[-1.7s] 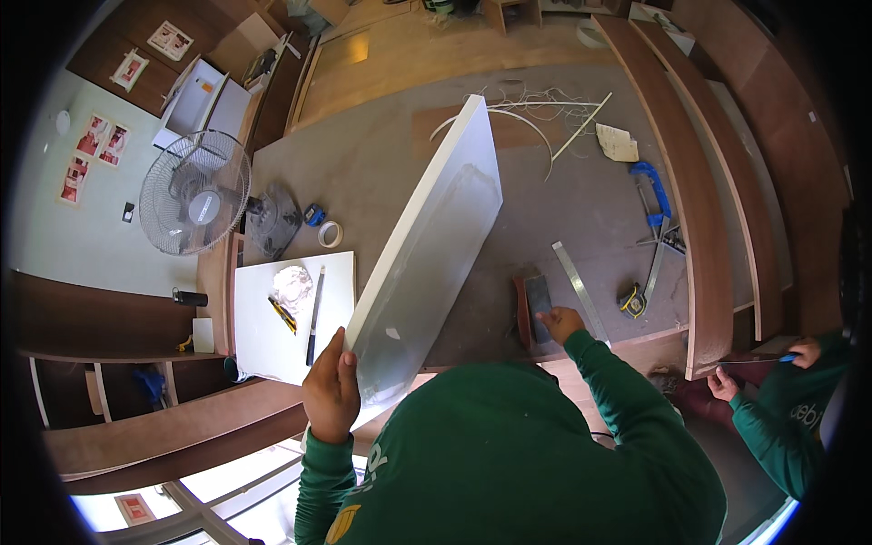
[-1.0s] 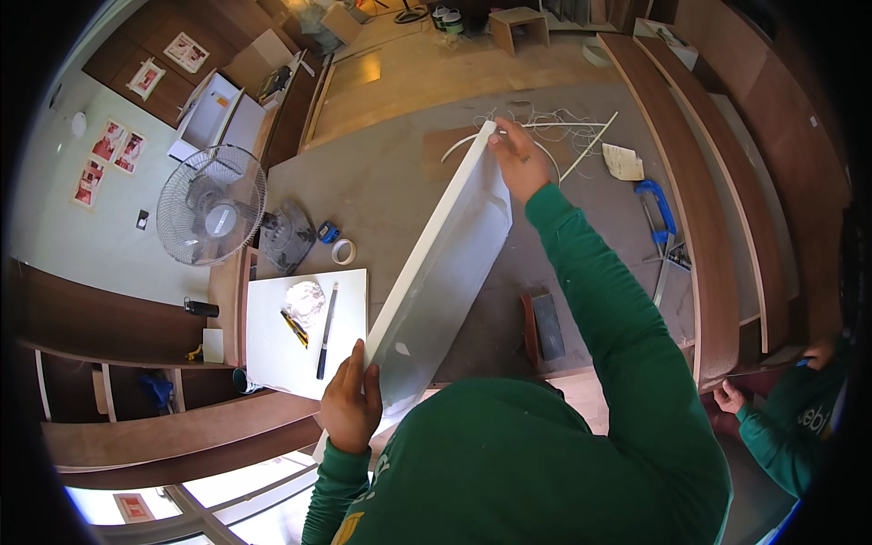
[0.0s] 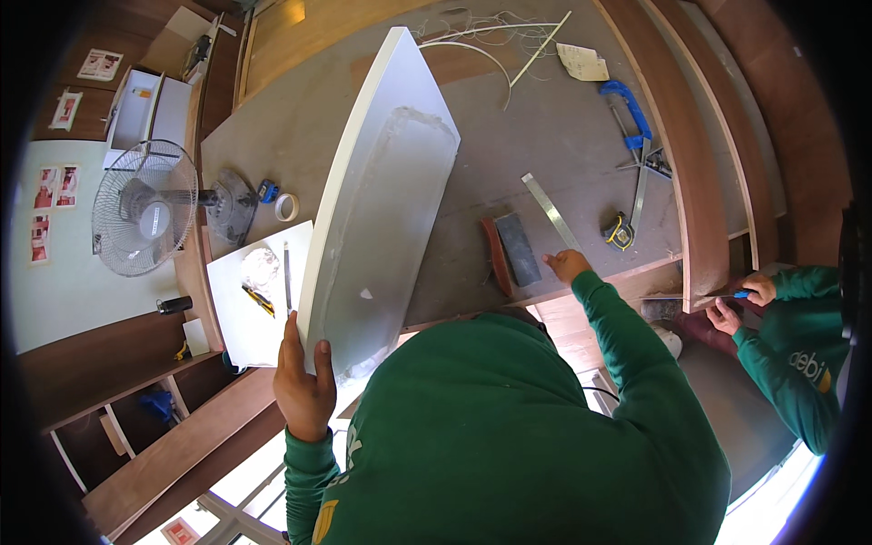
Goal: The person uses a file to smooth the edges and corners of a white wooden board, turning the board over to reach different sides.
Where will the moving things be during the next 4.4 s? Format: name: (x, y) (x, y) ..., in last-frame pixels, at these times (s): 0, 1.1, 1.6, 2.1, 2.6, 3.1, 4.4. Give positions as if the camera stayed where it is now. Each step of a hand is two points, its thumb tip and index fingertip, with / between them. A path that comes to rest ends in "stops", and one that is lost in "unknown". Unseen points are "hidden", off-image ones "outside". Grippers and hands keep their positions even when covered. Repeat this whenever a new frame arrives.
white wooden board: (381, 211) (371, 223) (378, 206) (387, 200) (389, 198) (389, 194) (381, 224)
dark gray sanding block: (516, 248) (515, 238) (530, 224) (501, 86) (416, 17) (397, 14) (528, 244)
left hand: (321, 340)/(293, 311) (341, 345)/(299, 312) (331, 307)/(306, 256) (371, 149)/(362, 95) (373, 154)/(367, 102) (373, 155)/(366, 105) (367, 131)/(363, 114)
right hand: (545, 260)/(556, 267) (514, 259)/(531, 233) (522, 240)/(544, 220) (503, 82)/(504, 69) (439, 27)/(431, 15) (419, 19)/(418, 18) (532, 256)/(544, 220)

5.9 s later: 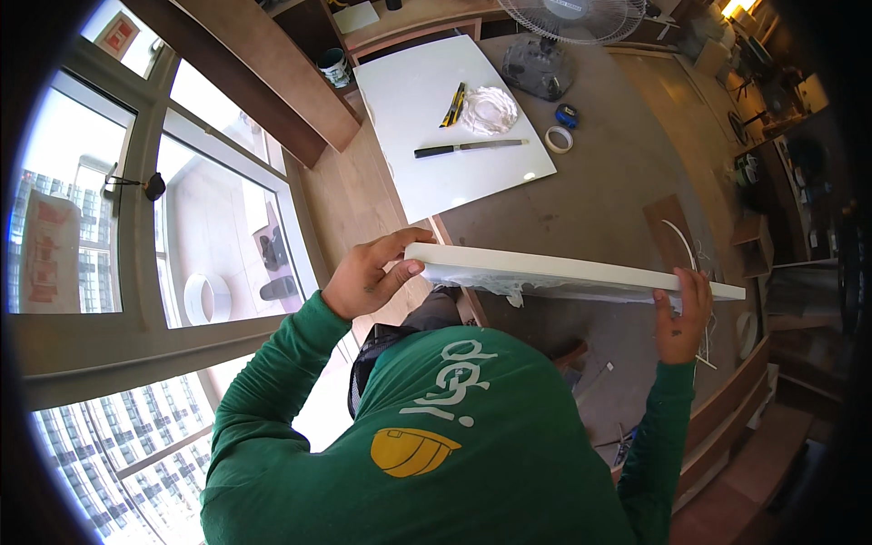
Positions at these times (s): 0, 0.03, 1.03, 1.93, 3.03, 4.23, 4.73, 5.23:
white wooden board: (561, 277) (560, 277) (566, 279) (562, 279) (564, 284) (582, 249) (644, 250) (621, 272)
metal file with black handle: (471, 146) (471, 146) (471, 146) (471, 146) (471, 146) (484, 145) (645, 191) (717, 298)
left hand: (422, 268)/(425, 239) (421, 267)/(425, 239) (382, 249)/(391, 252) (394, 257)/(392, 260) (407, 268)/(417, 233) (449, 158)/(446, 154) (557, 193)/(558, 174) (554, 244)/(594, 205)
right hand: (659, 293)/(680, 270) (659, 293)/(680, 271) (662, 295)/(682, 274) (657, 296)/(679, 276) (649, 303)/(677, 275) (609, 201)/(629, 201) (655, 177)/(645, 172) (741, 294)/(719, 282)

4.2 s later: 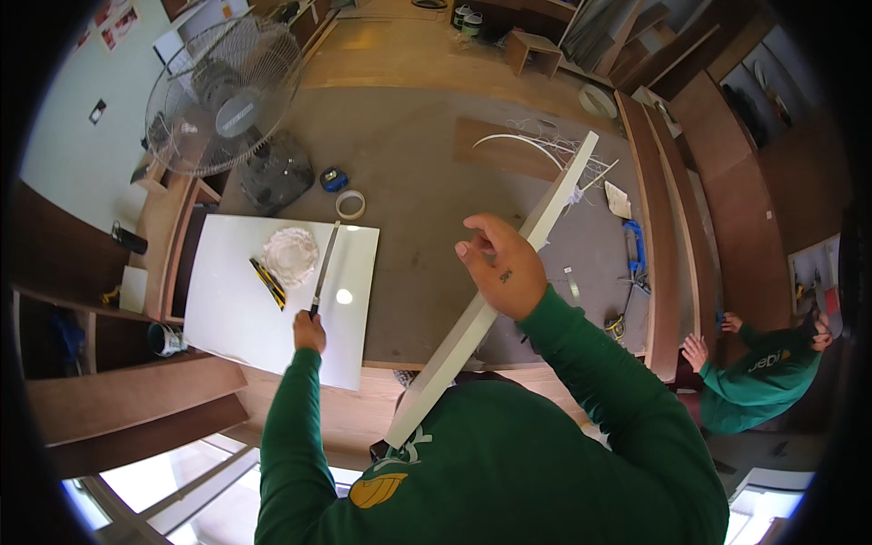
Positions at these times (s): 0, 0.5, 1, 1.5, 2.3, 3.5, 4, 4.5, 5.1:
white wooden board: (490, 302) (527, 246) (521, 258) (543, 246) (530, 265) (594, 259) (589, 248) (574, 258) (582, 260)
metal file with black handle: (323, 274) (501, 195) (620, 185) (643, 261) (637, 268) (607, 206) (612, 195) (601, 176) (647, 230)
left hand: (317, 314)/(312, 313) (430, 291)/(414, 278) (469, 318)/(457, 257) (511, 286)/(515, 234) (473, 329)/(487, 275) (589, 267)/(588, 225) (586, 256)/(580, 217) (580, 248)/(567, 212) (587, 254)/(583, 218)
right hand: (466, 249)/(475, 224) (481, 198)/(462, 190) (616, 169)/(594, 184) (639, 237)/(622, 242) (631, 245)/(621, 247) (636, 149)/(623, 153) (615, 180)/(606, 150) (637, 161)/(637, 145) (650, 205)/(642, 209)

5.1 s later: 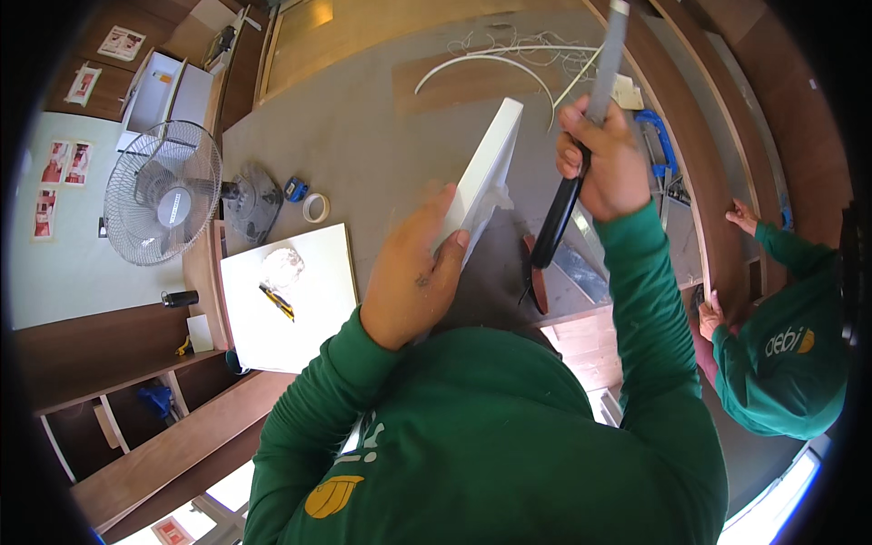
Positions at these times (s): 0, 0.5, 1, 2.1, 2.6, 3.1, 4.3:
metal file with black handle: (586, 143) (541, 137) (540, 138) (534, 136) (533, 138) (528, 132) (557, 139)
left hand: (460, 234)/(443, 181) (465, 224)/(476, 169) (477, 192)/(491, 132) (473, 237)/(465, 169) (465, 225)/(457, 173) (498, 170)/(474, 137) (499, 165)/(500, 103)
right hand: (573, 100)/(569, 108) (528, 91)/(511, 110) (527, 90)/(511, 112) (523, 95)/(508, 115) (522, 96)/(506, 116) (518, 94)/(504, 115) (563, 164)/(556, 123)

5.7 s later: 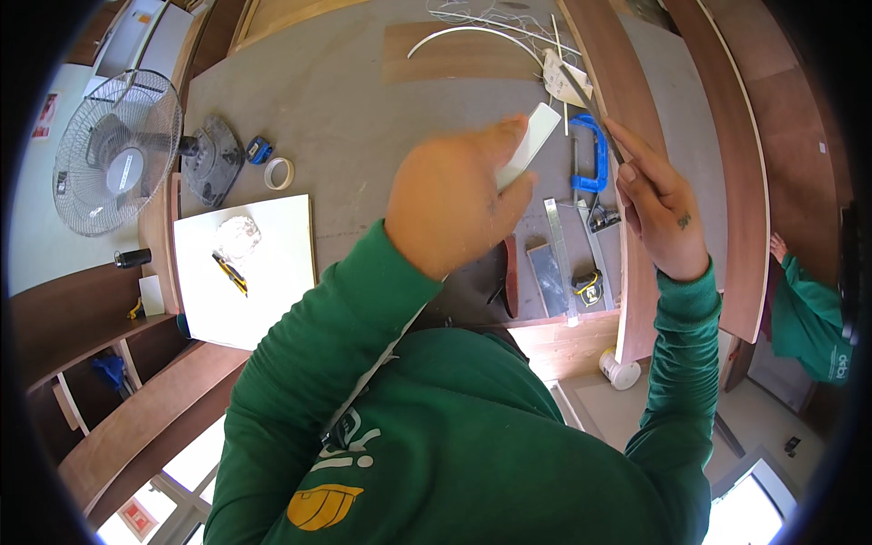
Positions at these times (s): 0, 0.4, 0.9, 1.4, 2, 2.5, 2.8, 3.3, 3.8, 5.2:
white wooden board: (436, 286) (426, 222) (398, 253) (395, 257) (432, 261) (446, 261) (445, 257) (442, 255) (448, 260) (440, 259)
metal file with black handle: (616, 153) (626, 194) (632, 169) (622, 166) (585, 175) (568, 176) (575, 164) (561, 138) (574, 136) (566, 126)
left hand: (511, 188)/(514, 117) (436, 306)/(447, 237) (441, 315)/(433, 272) (442, 318)/(428, 274) (493, 184)/(504, 102) (506, 194)/(538, 117) (510, 192)/(531, 108) (508, 189)/(530, 108) (516, 197)/(538, 117) (507, 191)/(532, 109)
right hand: (624, 172)/(607, 130) (627, 197)/(622, 157) (629, 167)/(630, 127) (619, 168)/(620, 124) (581, 209)/(586, 164) (563, 208)/(570, 159) (568, 192)/(574, 144) (564, 173)/(562, 121) (573, 175)/(568, 123) (571, 150)/(563, 102)

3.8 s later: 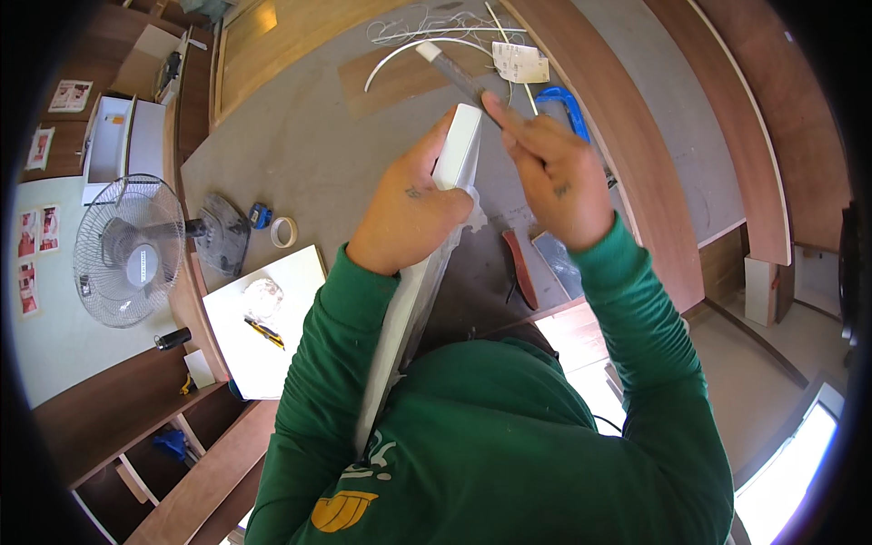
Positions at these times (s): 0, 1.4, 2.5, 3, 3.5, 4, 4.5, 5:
metal file with black handle: (504, 120) (494, 113) (532, 190) (507, 142) (499, 129) (498, 168) (507, 194) (543, 150)
left hand: (466, 199)/(467, 114) (460, 196)/(461, 109) (475, 197)/(470, 108) (479, 200)/(476, 107) (468, 198)/(467, 105) (462, 206)/(464, 113) (460, 208)/(463, 115) (452, 188)/(461, 84)
right hand: (519, 157)/(491, 110) (508, 135)/(481, 92) (542, 213)/(526, 161) (523, 173)/(498, 125) (507, 162)/(486, 116) (514, 197)/(486, 148) (519, 195)/(491, 149) (539, 157)/(530, 119)

